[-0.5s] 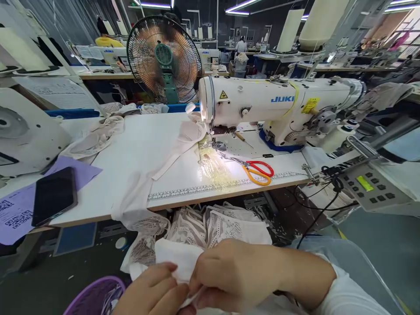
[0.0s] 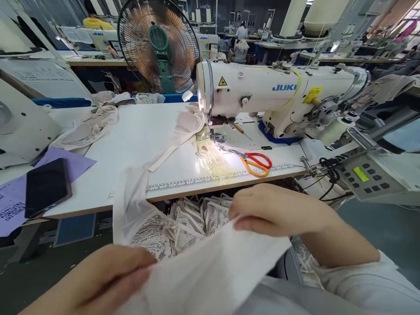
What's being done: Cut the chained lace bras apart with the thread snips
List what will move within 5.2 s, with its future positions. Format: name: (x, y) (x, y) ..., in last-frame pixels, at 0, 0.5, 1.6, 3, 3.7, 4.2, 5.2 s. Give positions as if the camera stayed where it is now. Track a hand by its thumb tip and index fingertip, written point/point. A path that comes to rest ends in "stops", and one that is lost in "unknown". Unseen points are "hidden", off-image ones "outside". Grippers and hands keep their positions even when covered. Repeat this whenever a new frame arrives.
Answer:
red and orange handled scissors: (251, 162) (251, 162) (251, 162) (251, 162) (251, 162) (251, 162) (268, 182)
pale pink lace bra: (203, 276) (202, 246) (219, 235) (215, 241) (216, 240) (217, 239) (207, 235)
right hand: (238, 227)/(233, 229) (227, 221)/(227, 220) (217, 204)/(222, 211) (223, 223)/(209, 217) (216, 219)/(214, 217) (214, 217)/(211, 215) (257, 187)/(257, 183)

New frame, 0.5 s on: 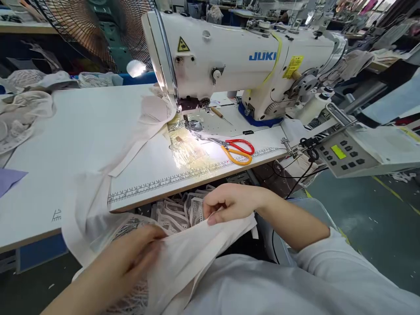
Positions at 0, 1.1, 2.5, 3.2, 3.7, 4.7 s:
red and orange handled scissors: (231, 149) (231, 149) (231, 149) (231, 149) (231, 149) (251, 172)
pale pink lace bra: (180, 262) (199, 248) (194, 257) (195, 255) (197, 253) (185, 249)
left hand: (163, 247)/(171, 239) (187, 229)/(184, 232) (193, 232)/(196, 238) (194, 232)/(191, 244) (197, 224)/(197, 230) (178, 220)/(180, 229)
right hand: (208, 226)/(208, 225) (193, 211)/(201, 217) (203, 231)/(185, 228) (193, 229)/(191, 227) (192, 226)/(187, 225) (240, 180)/(240, 175)

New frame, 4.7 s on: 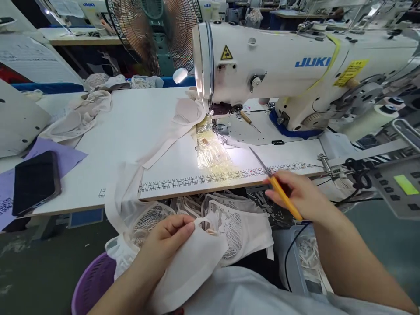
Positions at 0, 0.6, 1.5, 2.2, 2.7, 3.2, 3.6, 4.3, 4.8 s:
red and orange handled scissors: (277, 186) (238, 255) (230, 251) (254, 223) (304, 208) (220, 243) (232, 237) (248, 257) (275, 224)
pale pink lace bra: (200, 254) (193, 259) (192, 264) (208, 263) (198, 263) (206, 278) (193, 266) (191, 263) (240, 246)
left hand: (197, 223)/(197, 232) (200, 222)/(200, 231) (197, 222)/(195, 237) (206, 234)/(212, 230) (188, 233)/(189, 240) (207, 243)/(209, 252) (170, 243)/(175, 241) (186, 228)/(190, 230) (232, 218)/(238, 193)
right hand: (264, 193)/(264, 188) (230, 282)/(244, 262) (218, 262)/(237, 256) (237, 223)/(239, 221) (277, 208)/(282, 208) (224, 254)/(234, 246) (237, 240)/(242, 237) (238, 258)/(249, 257) (250, 226)/(254, 215)

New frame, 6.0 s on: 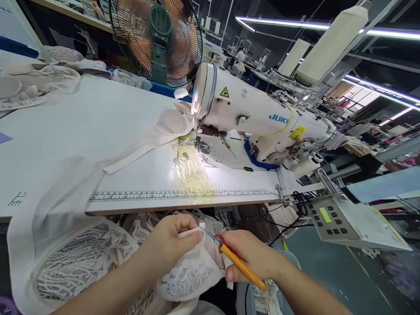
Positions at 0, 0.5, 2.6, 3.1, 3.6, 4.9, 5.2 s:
red and orange handled scissors: (231, 255) (230, 255) (262, 263) hidden (248, 244) (156, 213) (104, 227)
pale pink lace bra: (190, 273) (190, 271) outside hidden (156, 311) (159, 290) (159, 290)
pale pink lace bra: (72, 254) (72, 254) hidden (107, 156) (107, 156) (83, 221) (59, 252)
right hand: (221, 281)/(233, 257) (216, 274)/(232, 259) (235, 266)/(243, 269) unknown

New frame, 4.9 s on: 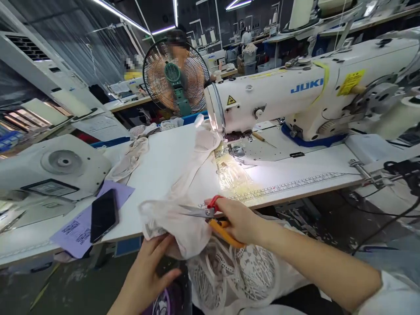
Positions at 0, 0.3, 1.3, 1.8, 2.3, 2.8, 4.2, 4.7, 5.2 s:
red and orange handled scissors: (213, 217) (187, 230) outside outside (239, 211) (192, 264) (188, 231) (189, 232) (216, 226)
pale pink lace bra: (176, 227) (172, 247) outside (228, 302) (191, 287) (227, 283) (227, 268) (230, 267) (222, 270)
left hand: (173, 260)/(174, 238) (156, 233)/(153, 223) unknown
right hand: (212, 229)/(209, 215) (198, 237)/(191, 228) (203, 296)/(195, 299) outside (248, 215)/(245, 214) (212, 264)/(209, 260) (203, 234)/(203, 229) (202, 236)/(204, 230) (205, 248)/(217, 238)

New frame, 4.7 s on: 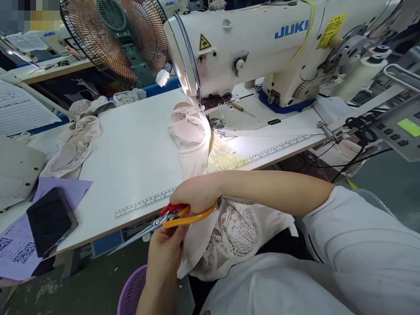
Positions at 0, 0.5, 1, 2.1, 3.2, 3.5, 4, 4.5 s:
red and orange handled scissors: (171, 217) (202, 203) (210, 235) hidden (230, 236) (243, 225) (258, 232) (263, 225)
pale pink lace bra: (220, 238) (212, 244) (197, 254) (203, 261) (224, 254) (219, 252) (218, 256) (255, 233)
left hand: (191, 221)/(186, 213) (181, 221)/(178, 225) (167, 226)/(165, 235) (180, 240)/(182, 246) (219, 238)/(225, 244) (194, 253)/(198, 252) (187, 251)/(189, 249) (243, 220)/(244, 207)
right hand: (186, 218)/(188, 211) (192, 229)/(204, 215) (197, 254)/(220, 251) unknown

